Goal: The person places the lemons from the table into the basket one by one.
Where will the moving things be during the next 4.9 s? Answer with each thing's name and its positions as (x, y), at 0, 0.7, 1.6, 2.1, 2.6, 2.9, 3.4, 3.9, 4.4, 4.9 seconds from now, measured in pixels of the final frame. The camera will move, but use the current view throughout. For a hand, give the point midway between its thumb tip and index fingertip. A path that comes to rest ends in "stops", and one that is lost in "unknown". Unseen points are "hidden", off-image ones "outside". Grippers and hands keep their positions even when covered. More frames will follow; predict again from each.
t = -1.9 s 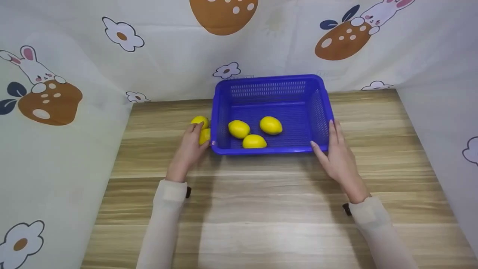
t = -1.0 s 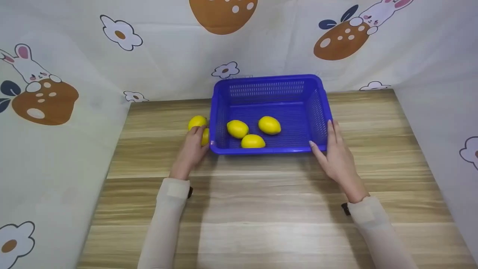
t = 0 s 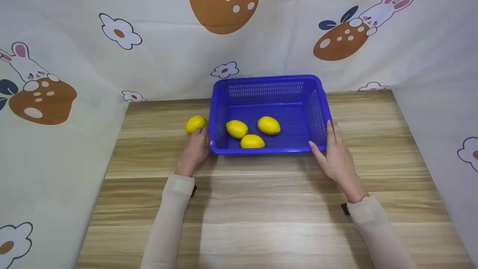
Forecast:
yellow lemon: (205, 138) (205, 139) (201, 138) (200, 140) (198, 140) (194, 141) (193, 142) (193, 143) (194, 140) (199, 135)
left hand: (207, 137) (205, 140) (201, 140) (199, 141) (196, 141) (193, 141) (192, 143) (192, 144) (193, 141) (199, 136)

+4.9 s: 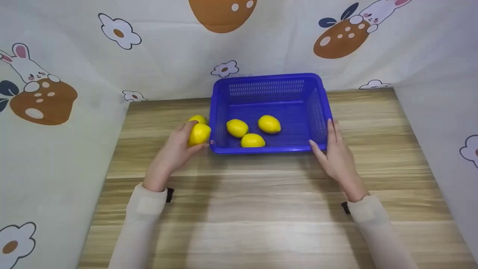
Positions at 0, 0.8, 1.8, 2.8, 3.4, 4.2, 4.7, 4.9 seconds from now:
yellow lemon: (199, 134) (213, 127) (225, 116) (238, 108) (246, 105) (249, 97) (250, 119) (250, 119)
left hand: (200, 135) (212, 129) (222, 119) (235, 109) (242, 107) (246, 96) (245, 89) (243, 91)

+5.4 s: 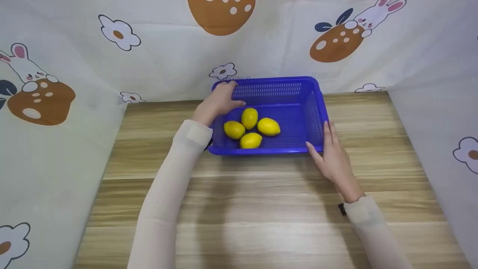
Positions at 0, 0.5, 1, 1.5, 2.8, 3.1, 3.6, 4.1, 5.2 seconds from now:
left hand: (238, 95) (234, 98) (232, 100) (227, 103) (194, 117) (192, 120) stops

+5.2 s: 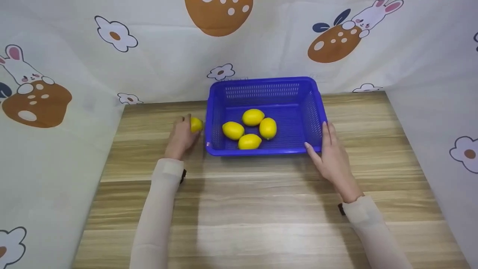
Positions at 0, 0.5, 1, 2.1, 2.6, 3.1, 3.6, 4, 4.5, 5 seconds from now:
yellow lemon: (195, 125) (195, 125) (196, 125) (193, 126) (193, 125) (192, 124) (193, 120) (193, 117) (196, 112) (202, 110)
left hand: (191, 124) (193, 123) (194, 124) (192, 126) (192, 126) (191, 125) (192, 121) (192, 118) (196, 113) (202, 111)

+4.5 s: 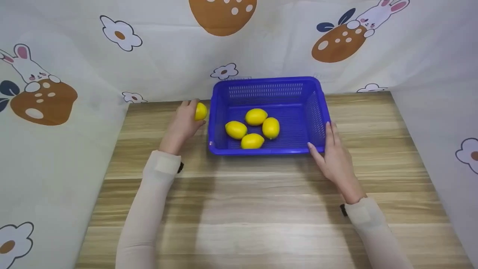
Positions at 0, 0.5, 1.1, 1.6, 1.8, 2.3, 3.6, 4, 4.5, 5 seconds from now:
yellow lemon: (199, 111) (205, 110) (209, 107) (215, 103) (217, 101) (223, 98) (239, 88) (241, 88) (245, 110) (245, 110)
left hand: (199, 113) (205, 110) (210, 108) (215, 105) (217, 103) (222, 101) (236, 92) stops

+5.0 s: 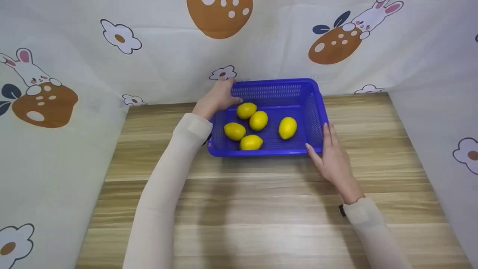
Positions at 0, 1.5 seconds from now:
left hand: (236, 92) (227, 110)

